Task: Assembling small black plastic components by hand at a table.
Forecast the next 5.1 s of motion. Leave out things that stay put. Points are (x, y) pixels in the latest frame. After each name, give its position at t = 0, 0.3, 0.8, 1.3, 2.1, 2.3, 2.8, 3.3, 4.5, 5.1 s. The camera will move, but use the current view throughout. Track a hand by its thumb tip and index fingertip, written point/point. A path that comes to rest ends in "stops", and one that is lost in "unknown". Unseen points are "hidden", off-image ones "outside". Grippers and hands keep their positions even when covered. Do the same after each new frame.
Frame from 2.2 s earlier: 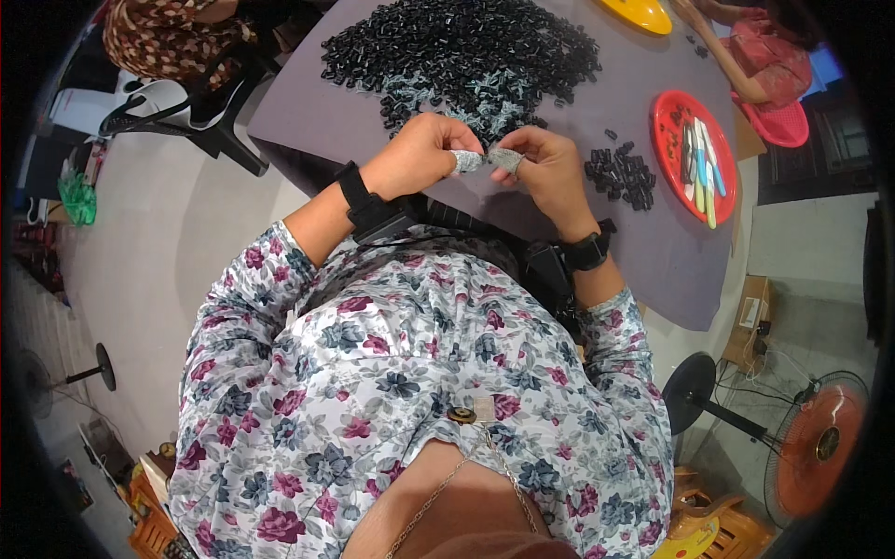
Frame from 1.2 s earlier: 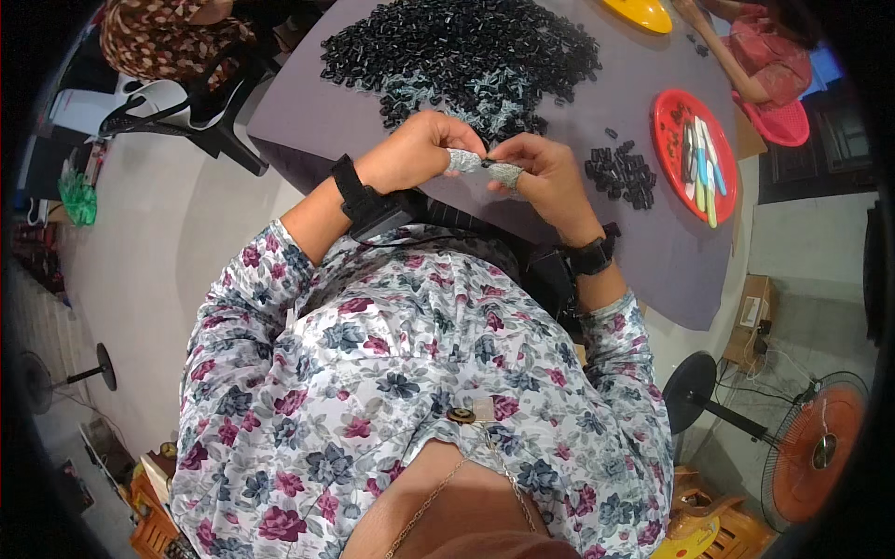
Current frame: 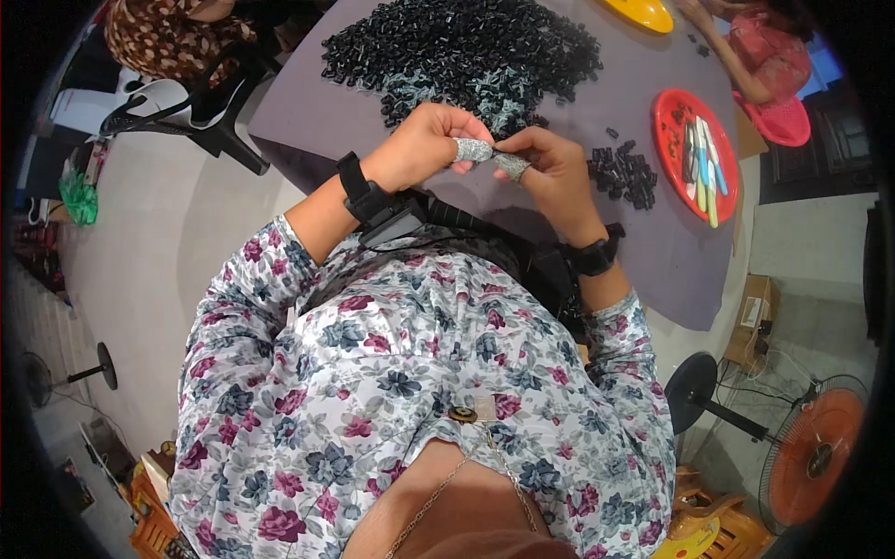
small black plastic piece: (494, 151) (497, 147) (488, 156) (480, 163) (491, 174) (488, 169) (485, 170) hidden hidden hidden
left hand: (464, 154)/(490, 149) (476, 149)/(494, 135) (472, 163)/(495, 148) (464, 192)/(501, 171) (471, 200)/(513, 177) (472, 195)/(512, 168) (468, 196)/(509, 170) (487, 165)/(508, 151) (442, 147)/(468, 137) (449, 151)/(474, 143)
right hand: (506, 166)/(499, 148) (508, 164)/(498, 145) (496, 179)/(493, 155) (489, 210)/(495, 191) (478, 215)/(500, 203) (478, 210)/(499, 197) (484, 215)/(496, 198) (597, 171)/(603, 155) (517, 153)/(509, 138) (532, 163)/(517, 147)

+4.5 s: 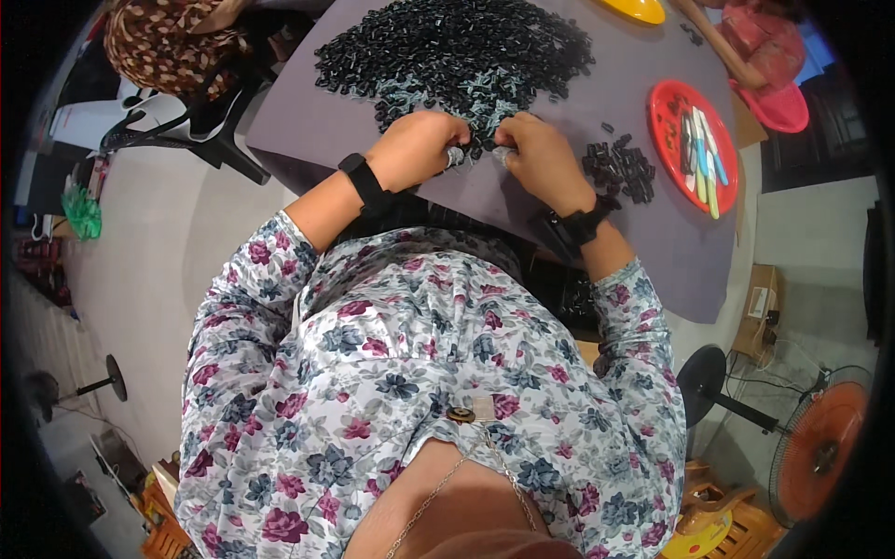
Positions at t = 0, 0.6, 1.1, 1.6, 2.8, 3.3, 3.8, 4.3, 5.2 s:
small black plastic piece: hidden hidden hidden hidden (495, 133) (459, 139) (455, 154) (467, 152) (482, 155)
left hand: (438, 149)/(464, 138) (445, 152)/(470, 144) (450, 150)/(473, 138) (456, 157)/(477, 148) (469, 138)/(489, 132) (432, 146)/(454, 139) (427, 160)/(455, 149) (441, 159)/(466, 149) (459, 160)/(477, 157)
right hand: (514, 152)/(504, 137) (528, 161)/(513, 146) (527, 158)/(522, 142) (535, 159)/(532, 148) (499, 146)/(494, 135) (485, 165)/(476, 162) (494, 157)/(493, 150) (510, 147)/(503, 136) (499, 160)/(482, 122)

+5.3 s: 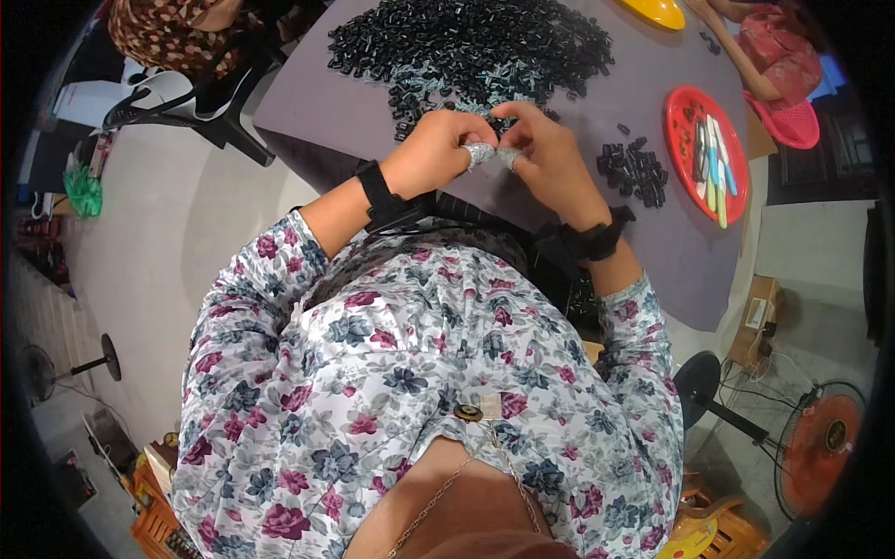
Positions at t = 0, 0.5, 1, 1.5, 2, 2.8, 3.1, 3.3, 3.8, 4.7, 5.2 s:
small black plastic piece: (496, 150) (497, 133) (501, 136) (498, 134) (497, 130) (467, 114) (460, 119) (482, 131) (496, 135) stops
left hand: (476, 151)/(490, 150) (473, 132)/(489, 127) (476, 138)/(494, 134) (483, 142)/(489, 141) (463, 129)/(493, 123) (449, 113)/(461, 107) (447, 120)/(456, 115) (461, 133)/(478, 125) (473, 135)/(488, 129) (475, 139)/(490, 127) (482, 146)/(498, 128)
right hand: (513, 152)/(499, 114) (518, 140)/(503, 129) (520, 148)/(519, 138) (531, 140)/(521, 117) (511, 130)/(503, 125) (554, 146)/(551, 131) (548, 155)/(537, 140) (527, 147)/(517, 134) (517, 138)/(505, 123) (512, 145)/(504, 132) (509, 145)/(505, 144)

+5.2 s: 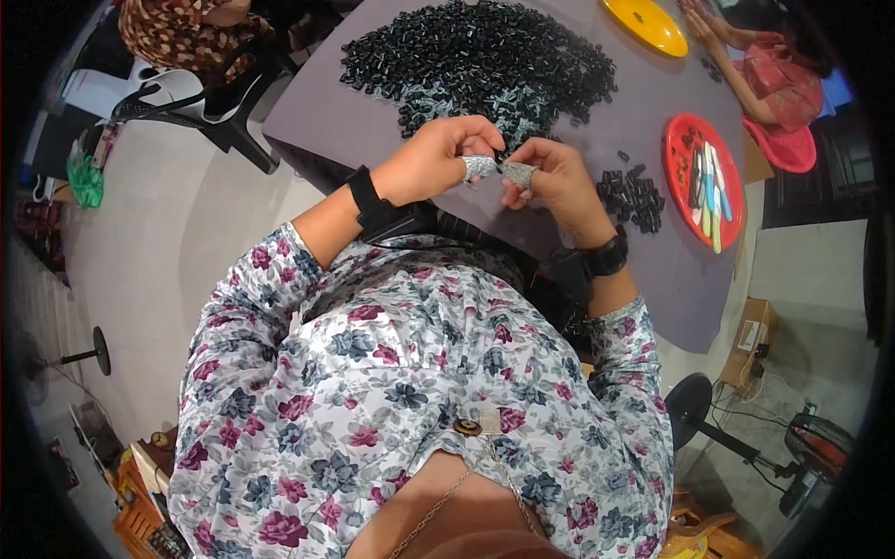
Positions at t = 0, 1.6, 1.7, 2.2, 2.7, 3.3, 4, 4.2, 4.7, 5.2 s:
small black plastic piece: (501, 162) hidden hidden (500, 184) hidden hidden hidden hidden hidden hidden
left hand: (484, 168)/(501, 152) (492, 159)/(516, 131) (493, 160)/(517, 132) (482, 216)/(520, 185) (461, 160)/(474, 152) (458, 155)/(483, 145) (468, 163)/(482, 153) (467, 163)/(483, 159) (483, 175)/(498, 173) (490, 171)/(503, 169)
right hand: (511, 168)/(507, 167) (517, 177)/(503, 151) (517, 177)/(503, 151) (493, 228)/(507, 215) (614, 195)/(621, 188) (538, 187)/(529, 173) (529, 190)/(528, 177) (526, 189)/(528, 178) (512, 182)/(509, 164) (519, 181)/(513, 159)

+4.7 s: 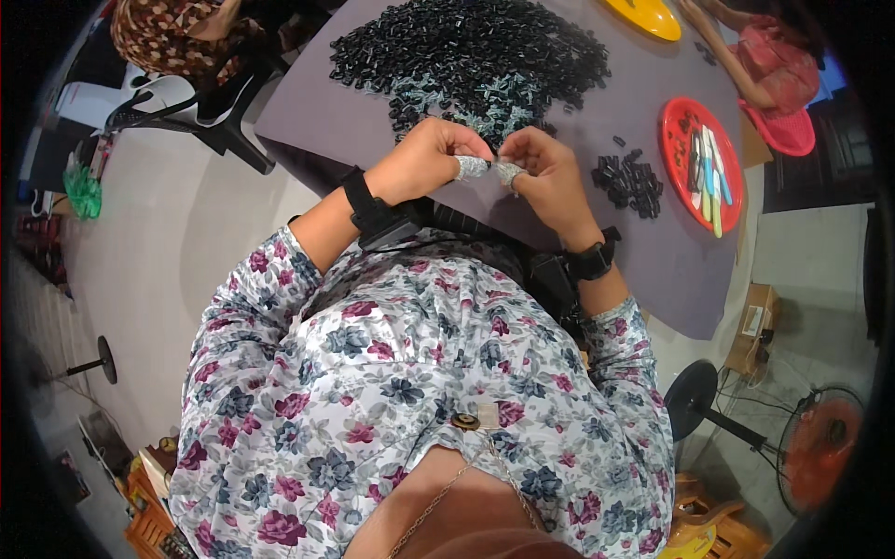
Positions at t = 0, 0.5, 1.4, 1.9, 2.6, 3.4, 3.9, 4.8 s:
small black plastic piece: (494, 162) (497, 159) (490, 153) (457, 155) (486, 152) (491, 158) (491, 163) (478, 156)
left hand: (476, 166)/(491, 165) (483, 162)/(496, 160) (465, 154)/(485, 152) (442, 159)/(455, 156) (464, 157)/(481, 152) (474, 161)/(485, 156) (474, 166)/(489, 156) (471, 179)/(495, 157)
right hand: (506, 172)/(502, 154) (513, 172)/(506, 150) (506, 160)/(501, 133) (490, 156)/(482, 150) (511, 163)/(503, 152) (503, 158)/(498, 149) (502, 167)/(497, 161) (492, 194)/(489, 172)

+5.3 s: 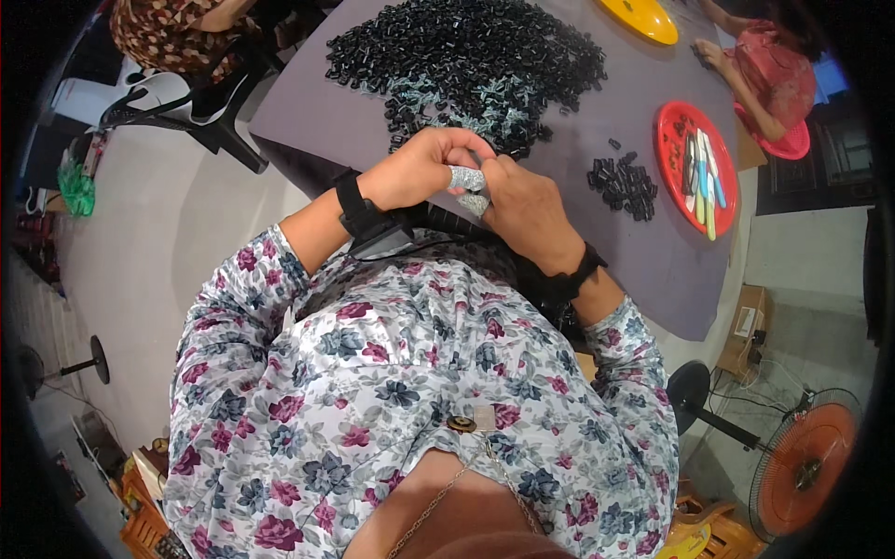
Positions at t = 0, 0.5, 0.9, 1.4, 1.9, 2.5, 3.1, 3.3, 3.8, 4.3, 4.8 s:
small black plastic piece: (477, 159) (484, 176) (611, 142) hidden hidden hidden hidden hidden hidden hidden hidden
small black plastic piece: hidden hidden hidden hidden (437, 180) (437, 180) (503, 188) stops
left hand: (473, 181)/(492, 162) (478, 200)/(498, 176) (432, 161)/(458, 150) (444, 164)/(476, 147) (430, 159)/(455, 141) (422, 147)/(449, 132) (431, 163)/(446, 154) (421, 149)/(445, 137) (440, 151)/(458, 139) (467, 146)/(487, 136) (469, 152)/(486, 144)
right hand: (481, 201)/(490, 178) (491, 218)/(502, 198) (609, 163)/(621, 148) (527, 119)/(531, 90) (526, 155)/(528, 111) (480, 164)/(476, 146) (513, 194)/(516, 183) stops

